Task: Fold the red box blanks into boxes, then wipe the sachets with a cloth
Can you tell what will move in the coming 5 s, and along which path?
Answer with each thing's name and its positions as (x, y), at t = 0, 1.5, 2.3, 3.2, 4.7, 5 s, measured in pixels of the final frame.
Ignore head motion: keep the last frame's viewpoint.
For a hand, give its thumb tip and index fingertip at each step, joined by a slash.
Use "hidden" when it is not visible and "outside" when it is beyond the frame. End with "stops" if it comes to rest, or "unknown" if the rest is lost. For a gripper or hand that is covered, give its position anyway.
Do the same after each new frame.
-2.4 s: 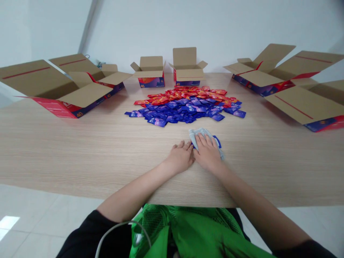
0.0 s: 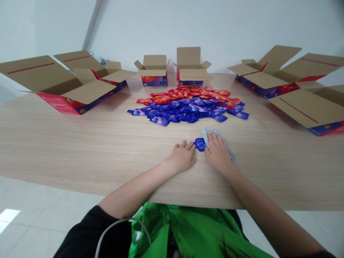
right hand: (207, 146)/(209, 135) (206, 145)/(207, 134) (212, 142)/(213, 133) (203, 147)/(201, 137) (211, 146)/(210, 134) (218, 144)/(214, 133)

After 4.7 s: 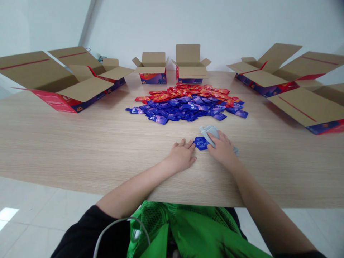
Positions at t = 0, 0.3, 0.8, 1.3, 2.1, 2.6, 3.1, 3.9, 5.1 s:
light grey cloth: (215, 136) (216, 136) (209, 138) (206, 139) (203, 138) (212, 138) (203, 139) stops
blue sachet: (204, 143) (205, 143) (200, 143) (207, 141) (214, 139) (201, 143) (215, 139) stops
right hand: (209, 144)/(208, 133) (217, 143)/(213, 132) (205, 146)/(206, 135) (201, 147)/(200, 136) (199, 146)/(197, 136) (205, 143)/(206, 133) (199, 147)/(197, 137) (195, 148)/(193, 137) (198, 147)/(197, 135)

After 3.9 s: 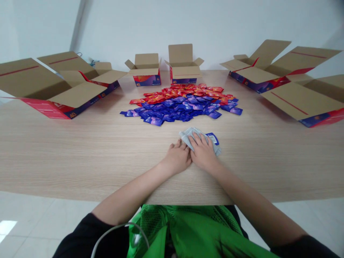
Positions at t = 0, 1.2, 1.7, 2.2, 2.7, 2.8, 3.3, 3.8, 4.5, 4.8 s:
light grey cloth: (197, 138) (199, 138) (206, 137) (205, 138) (205, 137) (197, 138) (212, 135) (197, 138) (211, 135) (196, 138)
blue sachet: (211, 138) (211, 139) (195, 143) (194, 143) (194, 143) (212, 139) (200, 142) (211, 140) (199, 142) (211, 139)
right hand: (192, 148)/(189, 137) (195, 147)/(193, 135) (199, 145)/(199, 133) (199, 145)/(199, 134) (197, 145)/(197, 134) (193, 148)/(191, 136) (205, 142)/(208, 131) (191, 148)/(190, 136) (203, 142)/(205, 131) (191, 149)/(189, 136)

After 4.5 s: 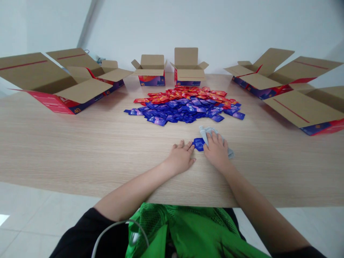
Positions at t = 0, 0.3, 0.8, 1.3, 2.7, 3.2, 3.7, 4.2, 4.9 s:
light grey cloth: (213, 138) (198, 140) (214, 139) (200, 141) (215, 138) (202, 139) (209, 139) (203, 139) (206, 140)
blue sachet: (201, 144) (213, 141) (202, 144) (213, 142) (202, 144) (215, 141) (198, 144) (215, 141) (196, 146)
right hand: (205, 143)/(207, 134) (193, 150)/(191, 137) (207, 144)/(209, 135) (194, 151)/(193, 138) (208, 143)/(208, 134) (196, 147)/(194, 136) (203, 145)/(203, 135) (198, 148)/(196, 137) (201, 148)/(200, 136)

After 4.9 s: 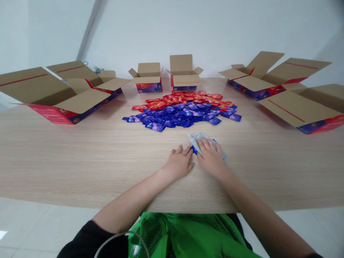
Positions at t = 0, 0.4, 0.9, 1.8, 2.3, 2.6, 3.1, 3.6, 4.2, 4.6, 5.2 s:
light grey cloth: (205, 143) (204, 143) (216, 143) (198, 132) (216, 125) (194, 129) (209, 128) (202, 129) (216, 133) (223, 132) (195, 134)
blue sachet: (195, 150) (194, 151) (202, 148) (194, 138) (200, 133) (203, 127) (197, 133) (194, 135) (197, 132) (199, 131) (199, 134)
left hand: (194, 165)/(194, 151) (193, 165)/(193, 151) (194, 164)/(194, 151) (194, 150)/(190, 137) (190, 145)/(189, 136) stops
right hand: (200, 152)/(198, 140) (199, 152)/(196, 141) (210, 150)/(208, 140) (197, 140)/(195, 130) (213, 125)/(212, 115) (190, 134)/(187, 129) (205, 133)/(204, 125) (196, 140)/(194, 128) (211, 129)/(217, 119) (215, 128)/(218, 131) (193, 146)/(190, 128)

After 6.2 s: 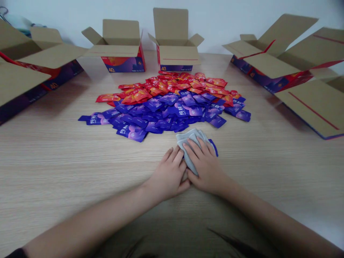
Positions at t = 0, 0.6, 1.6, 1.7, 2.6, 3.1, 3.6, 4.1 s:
light grey cloth: (193, 148) (208, 145) (196, 146) (197, 146) (203, 144) (206, 145) (215, 144) (198, 143)
blue sachet: (213, 148) (195, 152) (216, 148) (216, 147) (190, 153) (191, 152) (198, 150) (217, 147)
left hand: (190, 179)/(188, 158) (185, 171)/(187, 155) (184, 172)/(186, 156) (183, 172)/(186, 156) (182, 170)/(187, 155) stops
right hand: (188, 168)/(184, 145) (206, 162)/(198, 142) (193, 165)/(185, 145) (195, 165)/(188, 144) (200, 164)/(191, 144) (200, 163)/(192, 144) (211, 161)/(205, 141) (193, 162)/(186, 143)

